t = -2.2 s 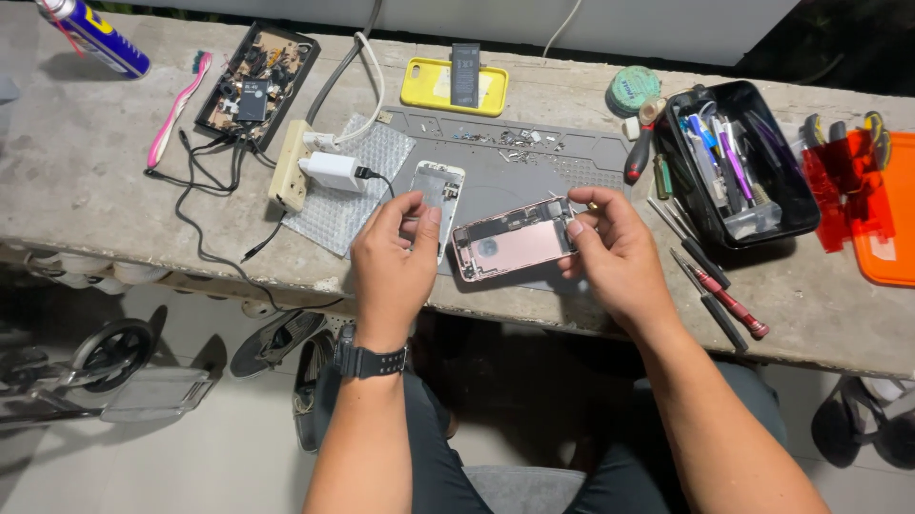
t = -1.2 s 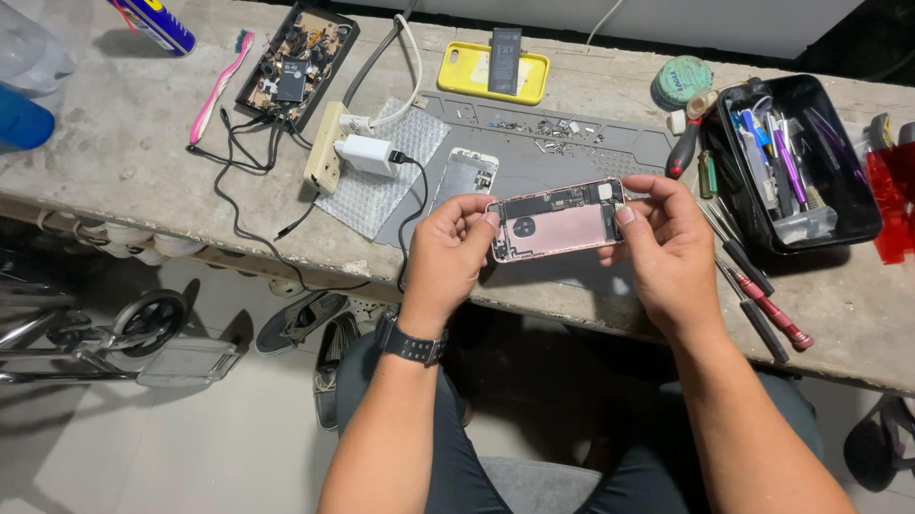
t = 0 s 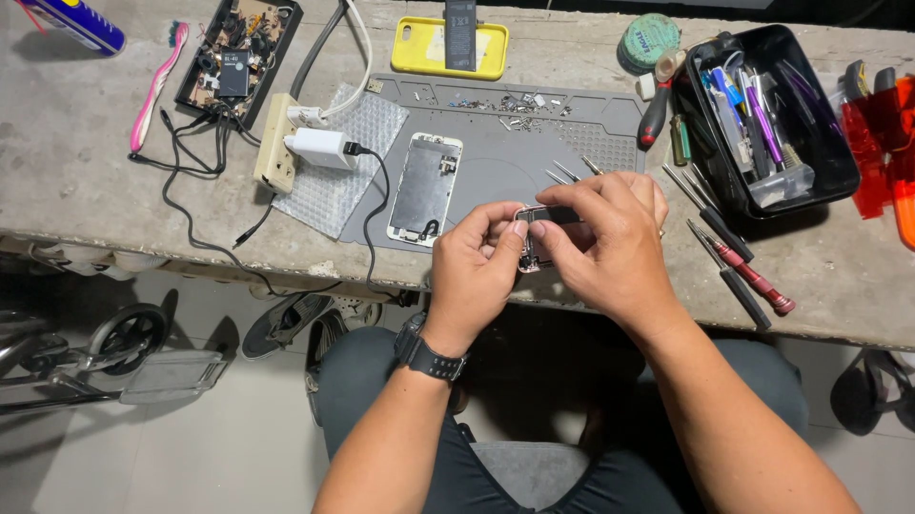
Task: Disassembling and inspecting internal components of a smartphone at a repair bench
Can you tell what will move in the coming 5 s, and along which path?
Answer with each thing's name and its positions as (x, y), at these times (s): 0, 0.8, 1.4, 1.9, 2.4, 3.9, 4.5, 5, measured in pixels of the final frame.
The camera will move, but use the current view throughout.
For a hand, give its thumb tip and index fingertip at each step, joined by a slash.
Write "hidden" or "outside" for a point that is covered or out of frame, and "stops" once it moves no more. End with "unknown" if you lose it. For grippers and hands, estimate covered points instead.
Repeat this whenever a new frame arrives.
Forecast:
rose gold phone housing: (540, 236) (542, 233) (544, 230) (543, 229) (545, 226) (531, 224) (507, 227) (527, 251)
left hand: (515, 225)/(522, 210) (520, 235)/(524, 212) (524, 238)/(525, 214) (522, 236)/(523, 216) (524, 230)/(524, 211) (466, 199)/(465, 176) (484, 216)/(474, 150) (500, 222)/(514, 170)
right hand: (537, 227)/(542, 199) (539, 235)/(541, 205) (541, 238)/(542, 205) (541, 238)/(542, 209) (542, 232)/(543, 204) (584, 209)/(550, 189) (542, 232)/(522, 203) (550, 217)/(532, 194)

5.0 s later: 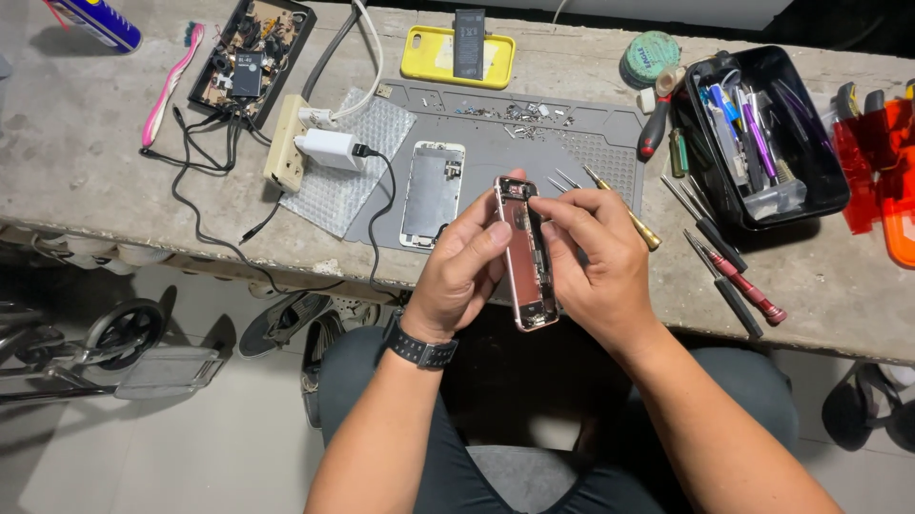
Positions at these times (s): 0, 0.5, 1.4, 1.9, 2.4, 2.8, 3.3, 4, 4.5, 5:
rose gold phone housing: (526, 254) (529, 257) (533, 260) (527, 266) (538, 263) (538, 262) (536, 261) (526, 260) (511, 241) (495, 244)
left hand: (500, 225)/(515, 176) (513, 235)/(515, 177) (526, 249)/(519, 179) (519, 255)/(517, 182) (520, 247)/(520, 177) (525, 252)/(521, 178) (529, 257)/(523, 180) (513, 248)/(511, 176) (481, 231)/(495, 161) (478, 212)/(477, 178)
right hand: (549, 221)/(532, 199) (550, 220)/(533, 199) (548, 220)/(532, 207) (543, 226)/(528, 216) (556, 214)/(541, 203) (551, 217)/(540, 207) (551, 216)/(538, 207) (541, 215)/(529, 208) (565, 217)/(557, 194) (529, 244)/(526, 214)

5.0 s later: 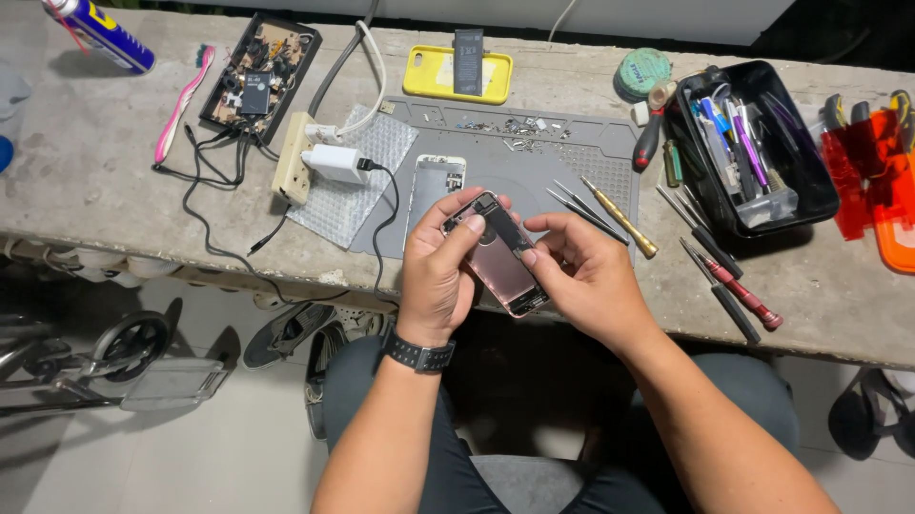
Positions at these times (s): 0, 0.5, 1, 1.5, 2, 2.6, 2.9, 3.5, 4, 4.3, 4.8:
rose gold phone housing: (496, 254) (491, 258) (374, 217) (374, 252) (416, 271) (414, 275) (403, 271) (457, 219) (460, 223) (465, 234) (472, 231)
white phone screen assembly: (435, 193) (435, 193) (435, 193) (435, 193) (435, 193) (441, 195) (493, 152) (554, 181) (497, 207) (485, 216) (489, 217)
left hand: (479, 223)/(478, 190) (482, 218)/(476, 195) (333, 191)/(353, 168) (354, 212)/(369, 213) (401, 241)/(412, 240) (405, 238)/(420, 235) (401, 227)/(419, 226) (410, 182)/(446, 149) (427, 197)/(451, 153) (439, 203)/(453, 157) (452, 214)/(459, 160)
right hand: (529, 254)/(526, 224) (519, 255)/(510, 233) (495, 228)/(491, 217) (471, 192)/(466, 174) (462, 140)/(450, 138) (443, 150)/(448, 151) (539, 123)/(540, 111) (579, 202)/(554, 165) (498, 248)/(504, 183) (482, 255)/(491, 193) (479, 260)/(490, 197)

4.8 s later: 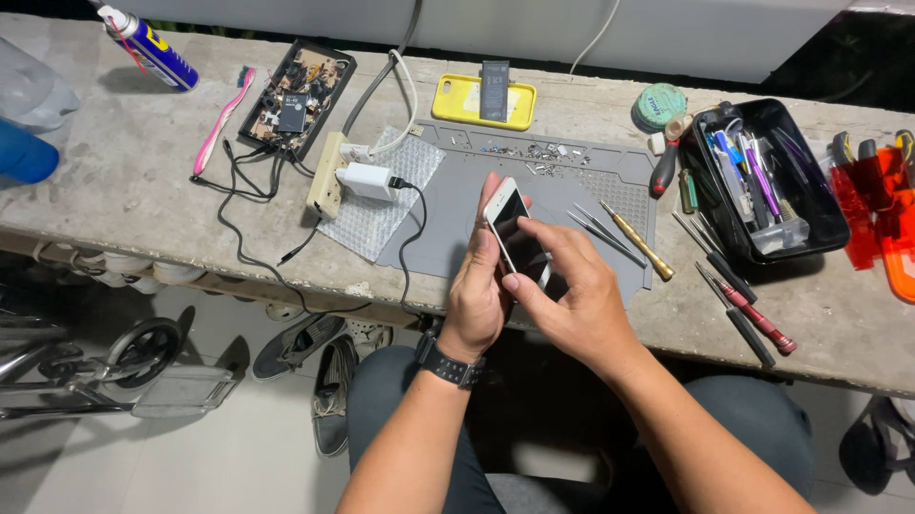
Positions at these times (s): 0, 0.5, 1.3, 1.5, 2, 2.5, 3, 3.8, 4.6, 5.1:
rose gold phone housing: (500, 250) (498, 246) hidden hidden hidden hidden hidden (483, 263) (491, 269) (500, 272)
white phone screen assembly: (519, 237) (518, 235) (524, 228) (519, 231) (546, 248) (577, 234) (587, 224) (489, 247) (495, 249) (507, 254)
left hand: (483, 232)/(489, 182) (478, 235)/(496, 183) (498, 198)/(525, 184) (497, 204)/(526, 195) (541, 223)/(568, 209) (517, 165)/(510, 147) (495, 91)/(477, 80) (453, 208)/(461, 182) (453, 207)/(474, 201) (479, 206)/(495, 204)
right hand: (507, 278)/(520, 218) (504, 277)/(523, 219) (554, 247)/(546, 240) (550, 249)/(541, 243) (581, 234)/(558, 241) (620, 216)/(606, 249) (628, 206)/(603, 220) (524, 307)/(510, 293) (549, 291)/(521, 282) (553, 311)/(530, 295)

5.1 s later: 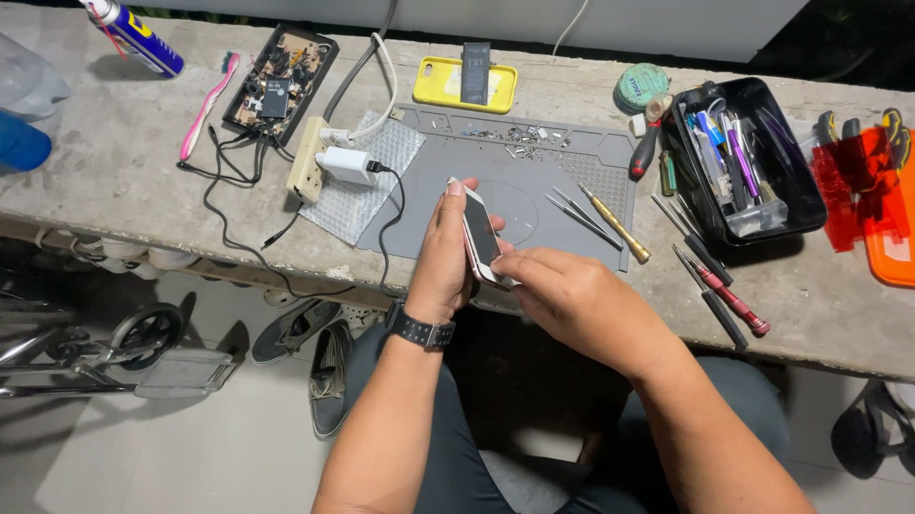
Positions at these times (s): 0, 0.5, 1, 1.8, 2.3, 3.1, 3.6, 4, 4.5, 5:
rose gold phone housing: (472, 250) (457, 244) hidden hidden hidden hidden hidden hidden (538, 198) (501, 219)
white phone screen assembly: (480, 233) (467, 223) (455, 229) (462, 234) (493, 234) (530, 214) (545, 219) (543, 218) (525, 196) (513, 222)
left hand: (452, 184)/(473, 184) (430, 185)/(466, 182) (425, 184)/(476, 168) (425, 187)/(483, 159) (451, 186)/(498, 164) (537, 281)/(511, 177) (548, 282)/(521, 182) (545, 278)/(520, 186) (539, 267)/(506, 186) (447, 210)/(495, 176)
right hand: (519, 286)/(495, 270) (512, 273)/(491, 267) (529, 260)/(523, 238) (489, 297)/(493, 270) (516, 277)/(512, 227) (546, 249)/(546, 225) (571, 243)/(564, 215) (570, 238)/(562, 193) (537, 238)/(537, 202) (546, 235)/(522, 212)

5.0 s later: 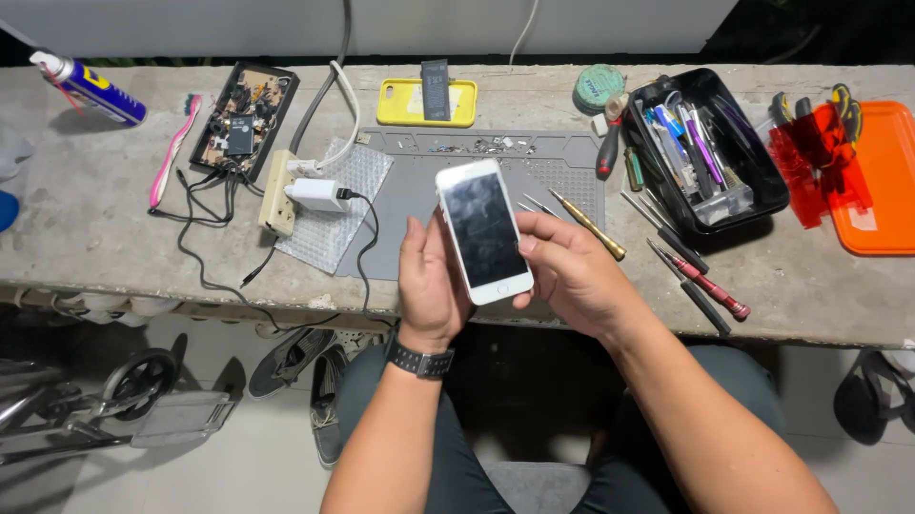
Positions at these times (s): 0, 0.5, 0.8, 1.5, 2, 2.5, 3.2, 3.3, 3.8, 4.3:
rose gold phone housing: (472, 229) (439, 253) (457, 261) (385, 240) (399, 238) (402, 245) (411, 230) (419, 230) (428, 232) (483, 268)
white phone screen assembly: (483, 231) (439, 240) (454, 226) (466, 246) (418, 256) stops
black phone battery: (436, 90) (436, 90) (436, 90) (436, 90) (436, 90) (428, 78) (478, 179) (491, 206) (507, 213) (493, 266)
left hand: (417, 226)/(462, 187) (407, 228)/(391, 190) (412, 224)/(399, 181) (322, 227)/(362, 177) (344, 220)/(387, 178) (342, 227)/(388, 184) (359, 214)/(399, 178) (364, 212)/(407, 177) (375, 213)/(423, 182) (444, 222)/(504, 218)
right hand: (515, 241)/(491, 221) (465, 289)/(470, 237) (490, 258)/(496, 217) (514, 236)/(511, 238) (473, 166)/(480, 154) (425, 101)/(445, 84) (491, 175)/(483, 164) (514, 211)/(500, 198) (519, 232)/(517, 198) (502, 240)/(501, 215)

